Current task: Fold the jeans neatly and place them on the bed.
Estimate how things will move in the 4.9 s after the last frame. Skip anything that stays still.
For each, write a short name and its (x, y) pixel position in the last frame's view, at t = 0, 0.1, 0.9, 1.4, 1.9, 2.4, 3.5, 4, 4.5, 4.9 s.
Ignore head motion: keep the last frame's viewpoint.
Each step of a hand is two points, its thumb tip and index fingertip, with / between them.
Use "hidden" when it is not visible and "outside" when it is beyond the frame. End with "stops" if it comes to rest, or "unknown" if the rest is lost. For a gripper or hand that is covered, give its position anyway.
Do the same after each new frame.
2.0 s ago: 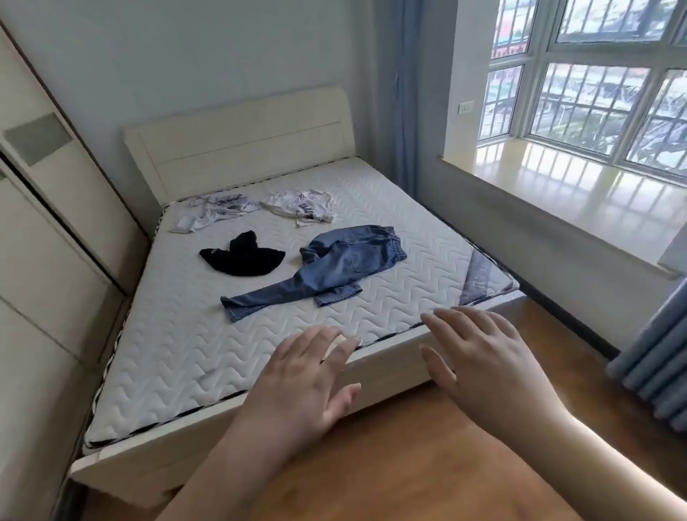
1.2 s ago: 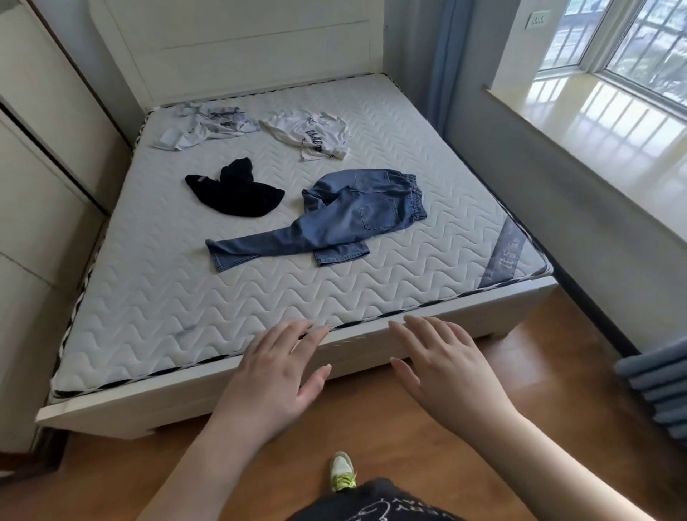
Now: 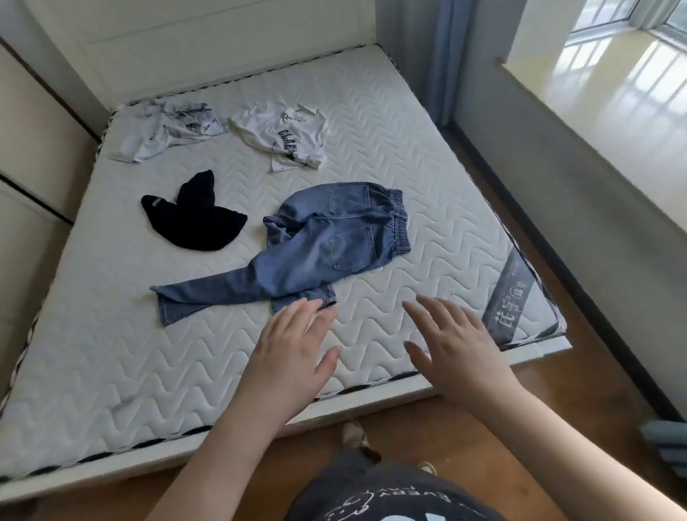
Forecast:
left hand: (335, 347)/(330, 313) (323, 331)/(317, 305) (352, 254)/(357, 225) (373, 241)/(374, 221) (381, 253)/(380, 236) (374, 255)/(372, 241) (362, 176)/(356, 173) (329, 130)/(321, 146) (228, 117)/(230, 145) (183, 140)/(155, 89)
right hand: (409, 346)/(411, 308) (393, 328)/(395, 294) (403, 252)/(408, 225) (408, 236)/(409, 221) (402, 252)/(405, 250) (395, 237)/(395, 240) (404, 232)/(405, 208) (402, 220)/(406, 189) (386, 198)/(392, 190) (384, 126)/(395, 124)

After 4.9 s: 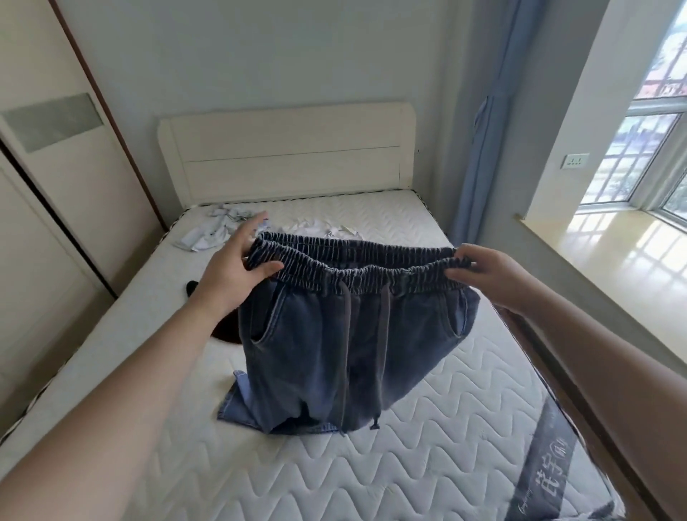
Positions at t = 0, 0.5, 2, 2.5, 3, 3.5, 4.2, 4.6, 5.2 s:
blue denim jeans: (349, 349) (362, 342) (353, 324) (366, 342) (356, 344) (359, 346) (416, 312) (454, 325) (418, 369)
left hand: (284, 263)/(275, 225) (290, 268)/(292, 243) (307, 200)/(300, 198) (354, 219)/(344, 216) (356, 203)/(352, 208) (347, 227)/(346, 219) (364, 224)/(356, 157) (434, 221)/(433, 120) (385, 275)/(387, 262)
right hand: (444, 273)/(453, 273) (459, 240)/(465, 241) (445, 209)/(444, 211) (396, 220)/(407, 191) (394, 255)/(367, 231) (399, 252)/(398, 239) (431, 181)/(454, 170) (431, 195)/(459, 180) (461, 317)/(456, 334)

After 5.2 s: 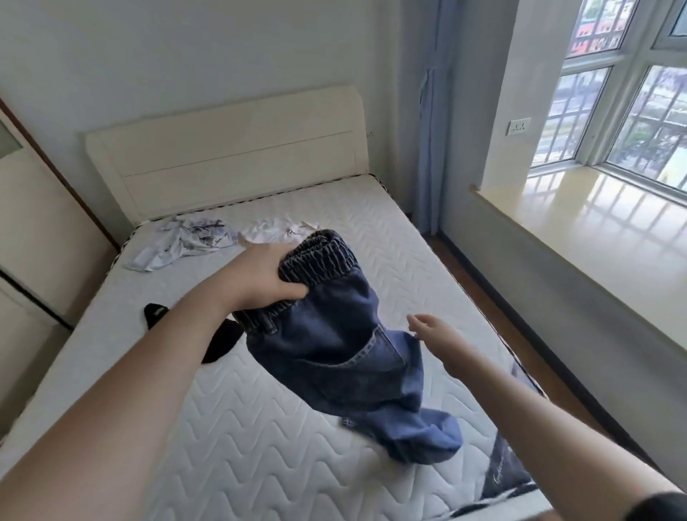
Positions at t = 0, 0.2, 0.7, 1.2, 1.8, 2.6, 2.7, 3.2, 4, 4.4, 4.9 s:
blue denim jeans: (365, 376) (355, 377) (381, 320) (477, 263) (490, 332) (365, 434) (348, 442) (253, 481) (211, 485) stops
left hand: (305, 291)/(305, 278) (284, 288)/(283, 271) (226, 270)/(225, 250) (292, 230)/(286, 211) (355, 327)/(350, 319) (244, 503)/(232, 502) (219, 514)/(207, 513) outside outside/(114, 513) (232, 503)/(243, 487) (308, 488)/(320, 477)
right hand: (404, 315)/(403, 332) (393, 332)/(398, 359) (433, 248)/(421, 257) (566, 146)/(546, 154) (516, 230)/(508, 243) (349, 372)/(353, 377) (330, 383)/(335, 387) (217, 420)/(218, 420) (239, 460)/(241, 448) (332, 463)/(335, 453) (393, 463)/(397, 453)

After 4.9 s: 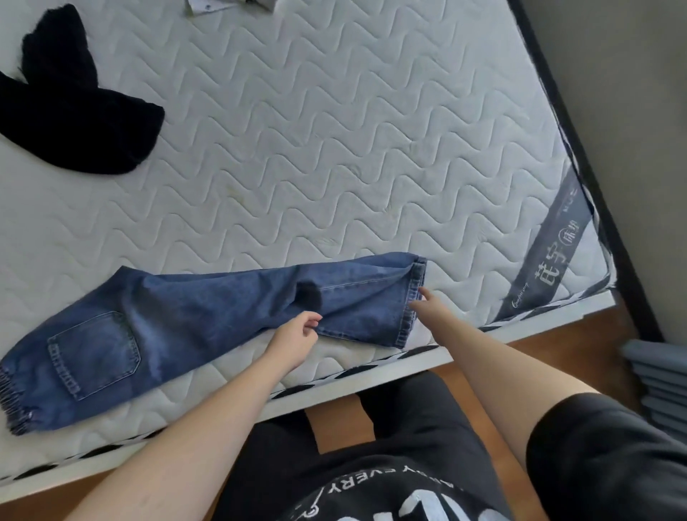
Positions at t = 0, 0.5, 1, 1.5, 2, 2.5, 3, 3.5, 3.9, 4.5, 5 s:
blue denim jeans: (188, 320) (190, 322) (195, 317) (187, 320) (185, 327) (71, 363) (86, 383) (119, 403) (158, 392) (221, 346) (330, 318)
left hand: (308, 336)/(320, 322) (342, 311)/(341, 278) (332, 326)/(336, 314) (250, 344)/(263, 324) (60, 338)/(74, 315) (83, 360)/(82, 312) (36, 347)/(32, 337) (103, 369)/(98, 371) (202, 296)/(208, 284) (366, 207)/(378, 203) (437, 196)/(443, 198)
right hand: (411, 306)/(412, 290) (393, 277)/(384, 276) (412, 307)/(408, 297) (387, 304)/(372, 290) (251, 288)/(262, 295) (81, 349)/(52, 339) (146, 354)/(159, 314) (249, 392)/(262, 412) (312, 396)/(335, 416) (421, 338)/(441, 350) (485, 291)/(497, 299)

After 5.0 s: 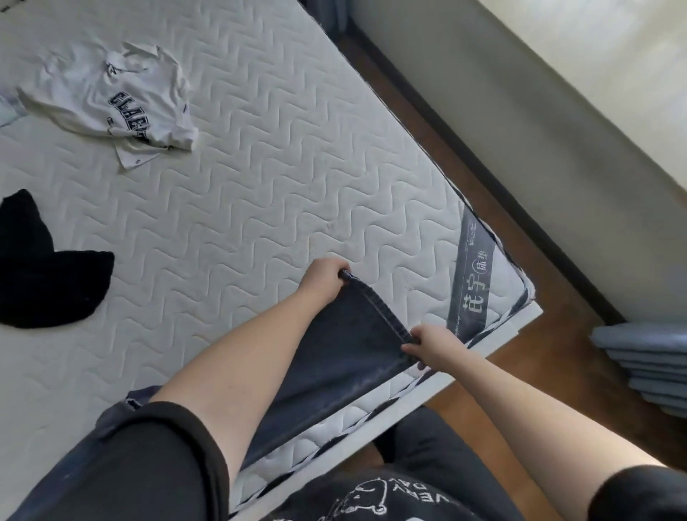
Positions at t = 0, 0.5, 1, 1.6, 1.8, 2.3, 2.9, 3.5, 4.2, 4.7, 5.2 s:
blue denim jeans: (281, 408) (304, 376) (223, 408) (223, 408) (223, 408) (226, 411) (225, 400) (236, 415) (281, 375) (268, 386) (252, 381)
left hand: (339, 279)/(347, 278) (364, 258)/(373, 241) (274, 382)/(275, 365) (158, 446)/(132, 422) (166, 434)/(128, 422) (178, 428)/(165, 433) (194, 386)/(191, 373) (250, 341)/(264, 333) (310, 296)/(309, 296) (287, 311)/(285, 300) (213, 417)/(194, 383)
right hand: (403, 347)/(412, 353) (444, 317)/(431, 313) (365, 365)/(359, 357) (264, 418)/(263, 405) (261, 388)/(262, 373) (247, 353)/(250, 364) (278, 324)/(274, 314) (350, 272)/(342, 269) (405, 272)/(415, 266) (416, 290)/(421, 276) (290, 379)/(286, 357)

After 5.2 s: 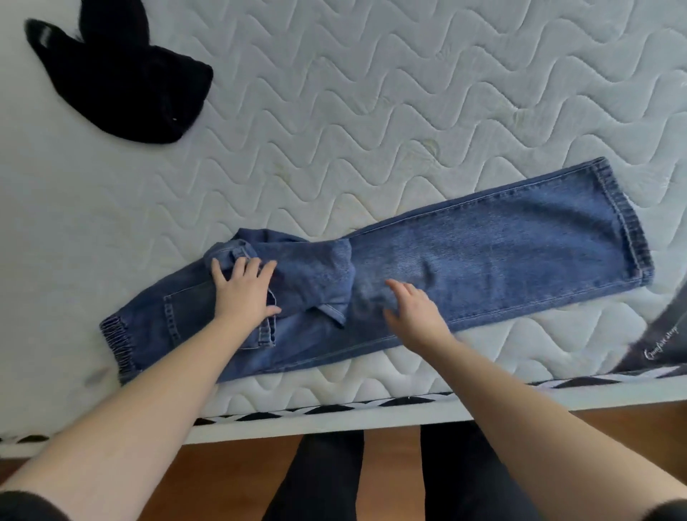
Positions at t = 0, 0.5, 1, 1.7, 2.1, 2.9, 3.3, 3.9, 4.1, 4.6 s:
blue denim jeans: (338, 290) (297, 300) (245, 315) (195, 420) outside outside outside (185, 488) (207, 481) (470, 347)
left hand: (281, 311)/(269, 264) (232, 308)/(213, 306) (221, 348)/(204, 337) (195, 369)/(177, 302) outside outside/(328, 464) outside/(347, 366) (428, 355)/(365, 285) (520, 329)/(545, 258) outside
right hand: (387, 308)/(388, 279) (311, 308)/(340, 286) (258, 356)/(252, 367) (369, 366)/(314, 357) unknown

